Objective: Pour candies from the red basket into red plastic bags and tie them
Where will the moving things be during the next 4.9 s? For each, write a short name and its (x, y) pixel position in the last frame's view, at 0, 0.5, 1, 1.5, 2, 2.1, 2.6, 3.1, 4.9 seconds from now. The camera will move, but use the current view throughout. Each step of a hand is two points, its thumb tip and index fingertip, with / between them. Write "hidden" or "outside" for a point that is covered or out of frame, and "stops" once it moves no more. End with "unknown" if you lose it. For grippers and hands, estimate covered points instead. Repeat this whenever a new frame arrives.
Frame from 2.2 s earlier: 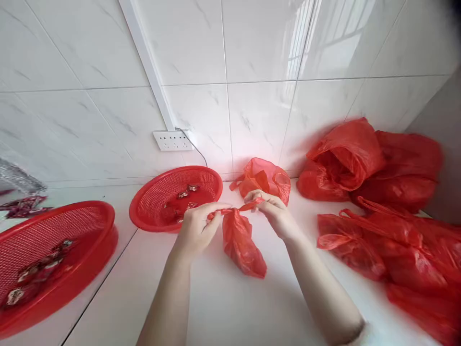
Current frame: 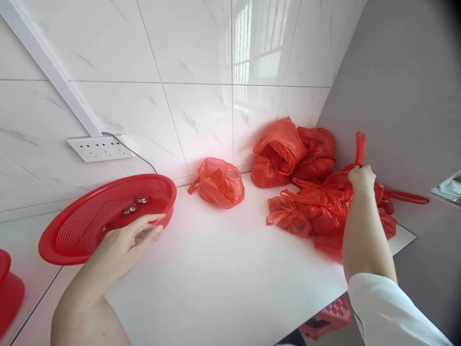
red plastic bag: (220, 183) (220, 183) (213, 191) (206, 186) (163, 200) (147, 204) (154, 214) (184, 210) (199, 260)
left hand: (162, 228)/(160, 222) (155, 232)/(159, 219) (181, 229)/(189, 232) (188, 221)/(193, 223) (160, 204)/(167, 197) (135, 203)/(142, 201) (151, 203)/(161, 195) (178, 228)/(185, 222) (195, 281)/(198, 258)

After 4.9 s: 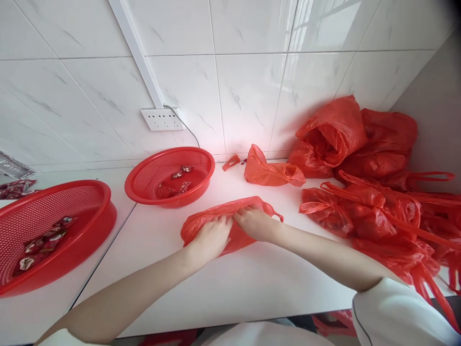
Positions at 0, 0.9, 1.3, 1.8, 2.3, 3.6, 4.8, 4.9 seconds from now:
small round red basket: (170, 177) (170, 177) (169, 177) (188, 161) (202, 157) (203, 156) stops
red and gold candy packet: hidden hidden (165, 188) (178, 166) (201, 178) (206, 180) stops
dark red and white candy packet: hidden hidden hidden (181, 186) (204, 188) (222, 218) stops
dark red and white candy packet: hidden hidden hidden (209, 147) (209, 166) (222, 174) stops
left hand: (224, 238)/(228, 222) (211, 234)/(218, 212) (180, 191)/(191, 192) (194, 205)/(193, 205) (207, 207)/(211, 207) (205, 206)/(207, 200) (207, 206)/(210, 201) (208, 206)/(211, 200)

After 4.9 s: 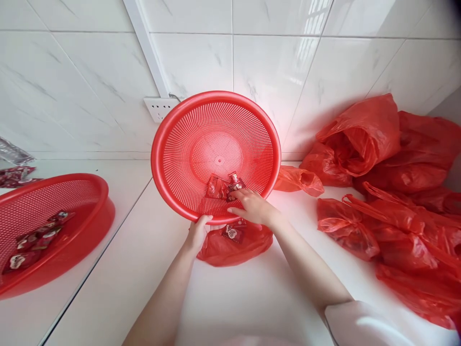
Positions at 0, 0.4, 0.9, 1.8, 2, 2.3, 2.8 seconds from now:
small round red basket: (216, 158) (215, 159) (208, 159) (205, 157) (199, 156) (192, 155) (226, 159)
red and gold candy packet: (217, 186) (214, 188) (213, 187) (233, 187) (235, 190) (234, 222) (236, 237)
dark red and white candy packet: (233, 193) (235, 210) (218, 241) stops
dark red and white candy packet: (234, 179) (232, 183) (230, 181) (221, 185) (221, 184) (221, 186) (237, 194)
left hand: (215, 214)/(219, 207) (212, 214)/(216, 211) (211, 213)/(215, 207) (207, 211)/(210, 206) (205, 210)/(207, 205) (201, 210)/(205, 205) (213, 216)/(218, 211)
right hand: (229, 209)/(230, 195) (236, 216)/(227, 211) (230, 206)/(225, 200) (231, 199)/(232, 193) (234, 201)/(235, 196) (233, 214)/(233, 213) (227, 209)/(229, 192)

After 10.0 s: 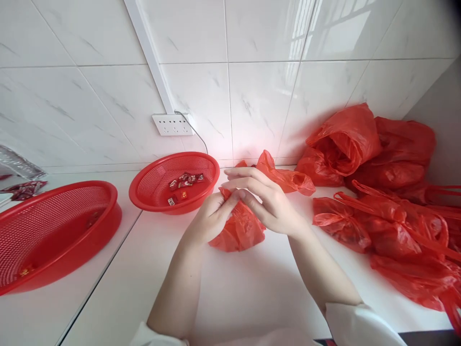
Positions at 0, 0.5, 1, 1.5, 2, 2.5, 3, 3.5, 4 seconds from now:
red plastic bag: (238, 228) (236, 230) (241, 216) (236, 232) (239, 200) (255, 225) (245, 228) (343, 200) hidden
left hand: (242, 193)/(237, 212) (234, 183)/(238, 202) (236, 217)/(248, 216) (224, 189)/(230, 187) (202, 183)/(207, 176) (213, 203)/(218, 203) (216, 202)/(214, 193) (190, 203)/(186, 198) (197, 202)/(191, 197)
right hand: (243, 196)/(223, 194) (248, 186)/(248, 182) (249, 182)/(241, 187) (244, 191)/(242, 182) (283, 159)/(276, 157) (291, 168)/(288, 173) (249, 239)/(245, 228) (348, 197)/(337, 197) unknown

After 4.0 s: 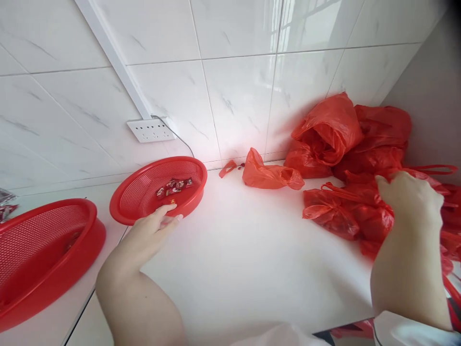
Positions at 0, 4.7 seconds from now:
left hand: (180, 214)/(176, 208) (169, 209)/(187, 217)

